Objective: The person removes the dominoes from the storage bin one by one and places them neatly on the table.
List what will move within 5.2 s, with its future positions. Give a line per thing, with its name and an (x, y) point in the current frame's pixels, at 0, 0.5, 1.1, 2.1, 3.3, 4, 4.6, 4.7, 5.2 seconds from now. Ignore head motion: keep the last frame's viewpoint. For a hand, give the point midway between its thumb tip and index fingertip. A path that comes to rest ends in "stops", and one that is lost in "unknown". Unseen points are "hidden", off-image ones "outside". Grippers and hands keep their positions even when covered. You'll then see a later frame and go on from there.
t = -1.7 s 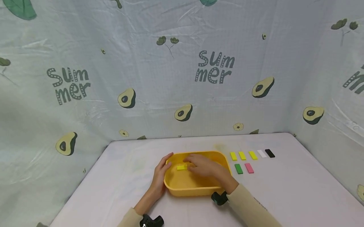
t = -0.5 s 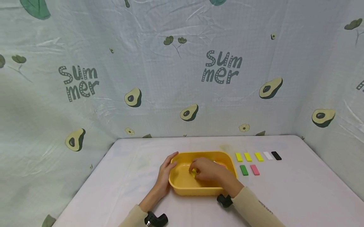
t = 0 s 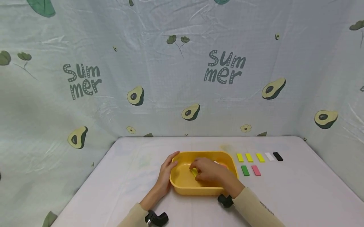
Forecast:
yellow domino: (195, 172) (196, 171) (197, 167) (231, 153) (267, 166) (267, 167) stops
right hand: (190, 175) (192, 173) (193, 168) (227, 154) (262, 167) (263, 167) (238, 154) (233, 155) (209, 163)

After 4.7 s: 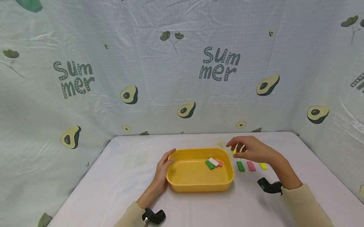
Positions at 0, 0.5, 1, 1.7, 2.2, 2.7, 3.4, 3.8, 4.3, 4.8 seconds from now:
white domino: (213, 162) hidden hidden (208, 163) (204, 166) (204, 166) (213, 156) (232, 149) (261, 146) (273, 156)
right hand: (228, 153) (205, 160) (206, 163) (205, 165) (200, 169) (198, 169) (208, 158) (226, 151) (254, 148) (266, 156)

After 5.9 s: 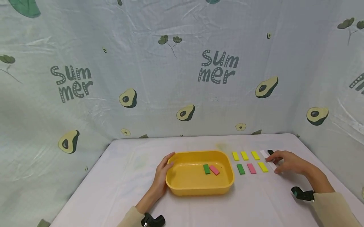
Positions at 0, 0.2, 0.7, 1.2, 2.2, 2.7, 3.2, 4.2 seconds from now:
pink domino: (214, 170) (214, 170) (214, 170) (214, 170) (210, 171) (208, 171) (207, 170) (209, 166)
right hand: (267, 166) (268, 165) (249, 155) (211, 160) (209, 174) (202, 173) (200, 172) (204, 168)

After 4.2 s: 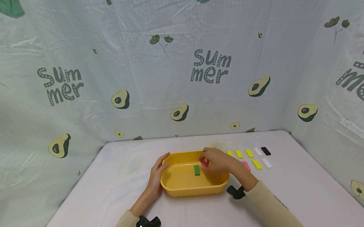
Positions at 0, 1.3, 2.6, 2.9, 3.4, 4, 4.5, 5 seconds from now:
pink domino: (204, 165) (254, 151) (274, 160) stops
right hand: (200, 167) (248, 152) (271, 160) (270, 161) (269, 161) (267, 155) (240, 148) (206, 155)

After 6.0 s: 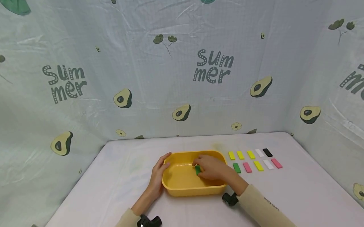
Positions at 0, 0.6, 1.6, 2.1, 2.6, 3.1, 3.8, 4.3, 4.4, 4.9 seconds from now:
green domino: (197, 170) (198, 170) (198, 167) (205, 158) (226, 158) (245, 173) (244, 184) (244, 184) (244, 184) hidden
right hand: (194, 172) (192, 171) (193, 169) (200, 160) (221, 159) (238, 175) (238, 186) stops

